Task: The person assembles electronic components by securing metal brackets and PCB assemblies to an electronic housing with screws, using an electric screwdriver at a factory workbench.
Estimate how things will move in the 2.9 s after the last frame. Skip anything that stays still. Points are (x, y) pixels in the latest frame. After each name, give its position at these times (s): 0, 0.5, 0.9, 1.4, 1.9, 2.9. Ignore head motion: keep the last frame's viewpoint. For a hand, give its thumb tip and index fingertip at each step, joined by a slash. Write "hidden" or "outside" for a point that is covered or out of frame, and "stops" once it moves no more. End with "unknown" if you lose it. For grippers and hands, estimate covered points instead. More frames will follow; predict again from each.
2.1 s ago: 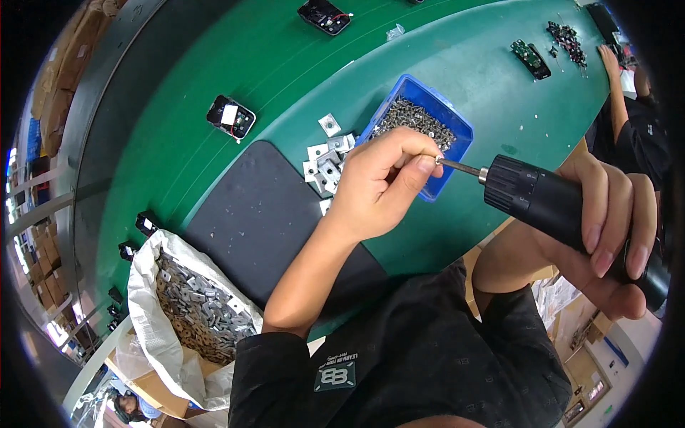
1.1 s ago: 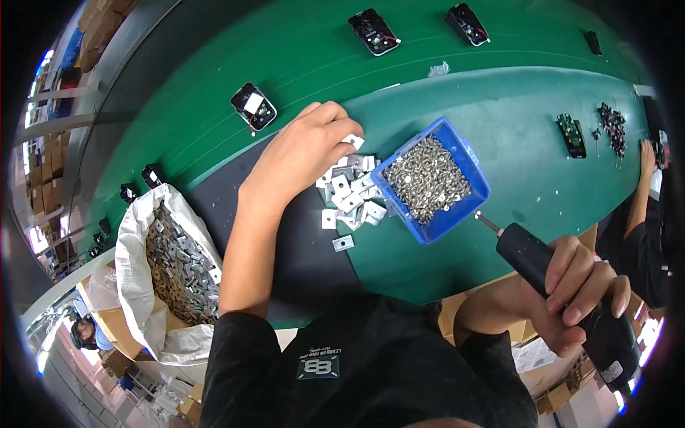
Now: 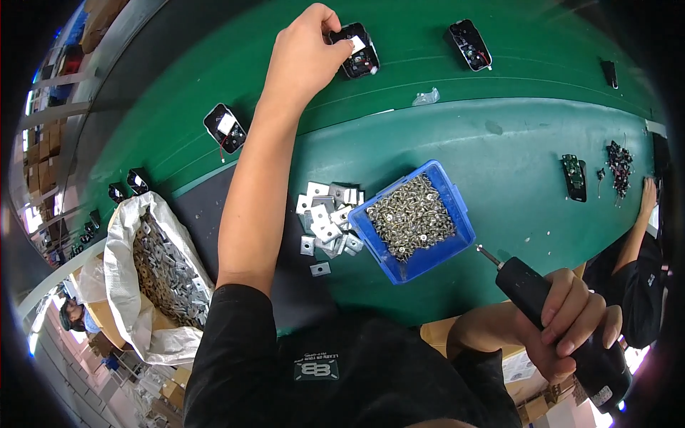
black electric screwdriver: (557, 316) (548, 334) (535, 353) (492, 354) (489, 349) (491, 355)
black electronic housing with red wire: (359, 51) (344, 53) (385, 240) (395, 257) (398, 258) (398, 271)
square metal bracket: (356, 45) (341, 48) (385, 226) (396, 244) (400, 246) hidden
small silver screw: (477, 247) (457, 262) (442, 247) (403, 253) (405, 249) hidden
left hand: (350, 48)/(337, 34) (369, 80)/(340, 20) (395, 263)/(399, 169) (397, 281)/(413, 205) (397, 276)/(423, 218) (400, 291)/(425, 236)
right hand: (552, 383)/(602, 340) (551, 398)/(603, 354) outside/(583, 418) outside/(556, 424) outside outside

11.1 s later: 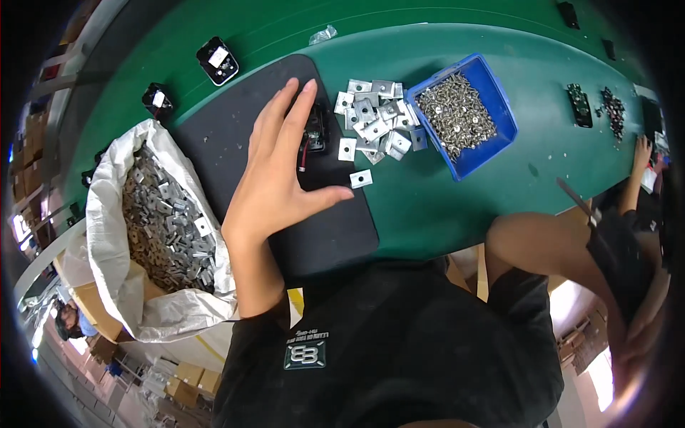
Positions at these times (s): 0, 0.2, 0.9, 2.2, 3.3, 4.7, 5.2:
black electric screwdriver: hidden hidden (604, 225) (580, 189) (587, 213) (587, 220) (586, 223)
square metal bracket: (361, 179) (361, 179) (366, 191) (288, 135) (322, 114) stops
small silver screw: hidden hidden hidden hidden (487, 142) (487, 154) (484, 158)
left hand: (335, 174)/(318, 91) (336, 168)/(327, 139) (363, 195)/(358, 187) (287, 148)/(278, 135) (447, 169)/(465, 130) (478, 176)/(478, 153) (475, 178)/(477, 153)

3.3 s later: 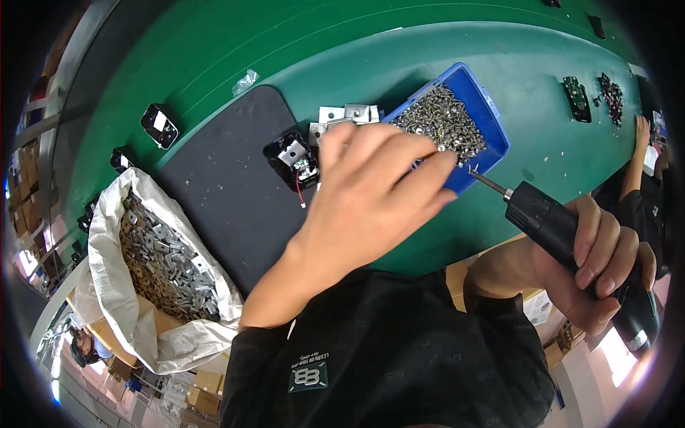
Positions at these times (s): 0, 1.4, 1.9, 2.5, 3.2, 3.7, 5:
black electric screwdriver: (578, 246) (577, 254) (575, 258) (572, 262) (572, 265) (564, 268) (311, 203)
black electronic housing with red wire: (293, 159) (293, 159) (293, 159) (293, 159) (293, 159) (293, 159) (313, 161)
square metal bracket: (292, 153) (292, 153) (292, 153) (292, 153) (292, 153) (292, 153) (316, 146)
small silver screw: (470, 169) (469, 186) (465, 191) (461, 195) (461, 201) (448, 204) (251, 169)
left hand: (429, 196)/(445, 159) (462, 199)/(461, 179) (459, 203)/(459, 180) (456, 209)/(457, 187) (453, 207)/(463, 187) (439, 206)/(442, 193) (322, 186)/(300, 122)
right hand: (602, 321)/(639, 288) (599, 333)/(637, 301) (597, 337)/(636, 302) (595, 340)/(632, 307) (596, 342)/(634, 308) (584, 352)/(629, 319) (332, 259)/(303, 171)

